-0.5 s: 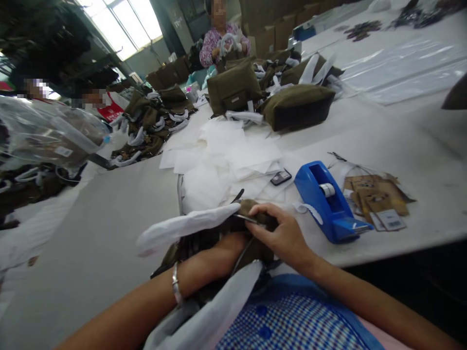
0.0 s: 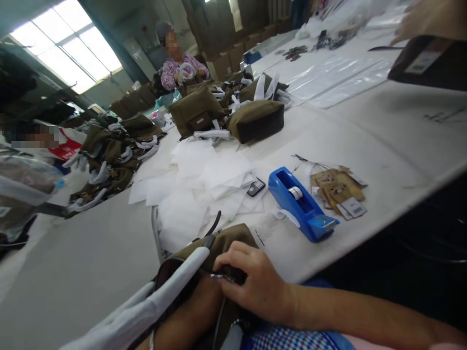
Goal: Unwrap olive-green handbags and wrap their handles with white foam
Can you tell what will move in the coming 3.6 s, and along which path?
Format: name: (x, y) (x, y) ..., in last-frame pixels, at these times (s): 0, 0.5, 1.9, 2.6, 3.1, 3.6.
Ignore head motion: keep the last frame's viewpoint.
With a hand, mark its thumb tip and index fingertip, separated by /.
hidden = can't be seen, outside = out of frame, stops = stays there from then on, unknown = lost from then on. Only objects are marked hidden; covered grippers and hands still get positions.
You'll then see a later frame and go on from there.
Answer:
olive-green handbag with wrapped handles: (208, 287) (206, 286) (211, 269) (226, 289) stops
large gray stuffing paper sheet: (84, 267) (84, 267) (84, 267) (84, 267) outside outside
right hand: (223, 279)/(214, 272) (236, 246)/(236, 238) unknown

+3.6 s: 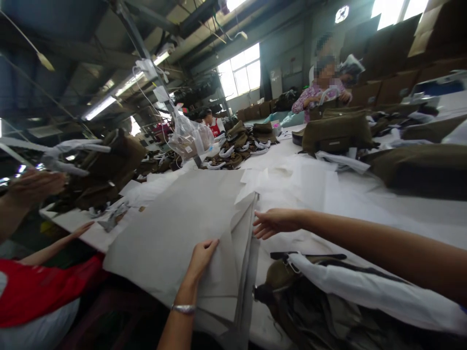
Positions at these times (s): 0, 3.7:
large gray stuffing paper sheet: (182, 228) (216, 231)
right hand: (253, 211)/(253, 227) (267, 224)/(262, 223)

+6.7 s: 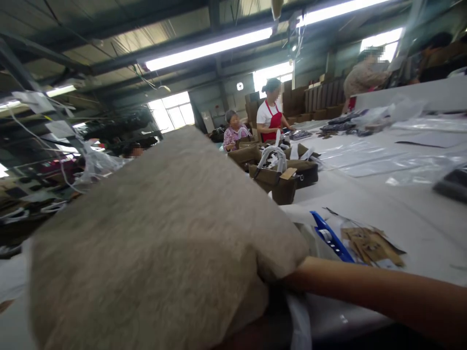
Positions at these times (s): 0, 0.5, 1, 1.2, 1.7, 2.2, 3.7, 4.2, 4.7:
large gray stuffing paper sheet: hidden (234, 252) (228, 266) (233, 264) (249, 302) (252, 307) hidden (266, 299) (266, 295)
coiled black shoulder strap: hidden hidden hidden hidden hidden hidden (262, 261) (255, 256) (253, 247)

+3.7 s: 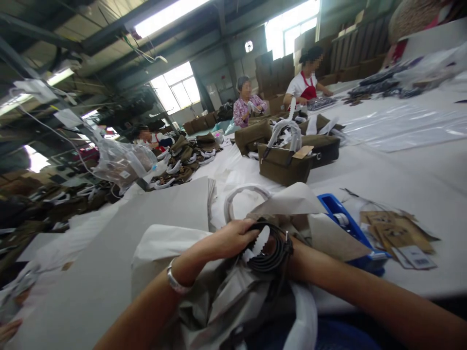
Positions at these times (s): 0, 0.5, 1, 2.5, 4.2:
large gray stuffing paper sheet: hidden (268, 287) (268, 282) (253, 272) (244, 258)
coiled black shoulder strap: (266, 248) (261, 240) (258, 231) (262, 232) (240, 221)
left hand: (259, 232)/(261, 238) (246, 227)/(254, 222) (249, 221)/(252, 222) (254, 222)/(261, 217) (225, 234)/(238, 227)

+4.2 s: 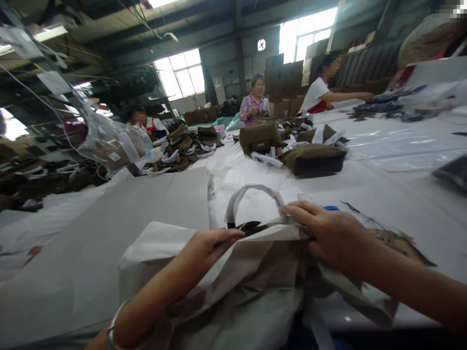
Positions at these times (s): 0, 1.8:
large gray stuffing paper sheet: (252, 272) (218, 256)
left hand: (235, 242)/(248, 235) (208, 256)/(205, 233)
right hand: (312, 236)/(280, 209) (255, 285)/(236, 267)

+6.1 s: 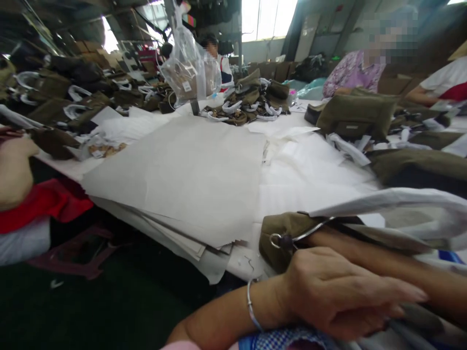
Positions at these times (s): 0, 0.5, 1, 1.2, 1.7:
olive-green handbag with wrapped handles: (343, 258) (351, 262) (355, 254) (342, 260) (346, 261)
large gray stuffing paper sheet: hidden hidden (428, 285) (455, 288) (408, 275)
left hand: (397, 304)/(425, 304) (392, 346)/(372, 304) (365, 283)/(355, 284) (323, 238)/(317, 249) outside

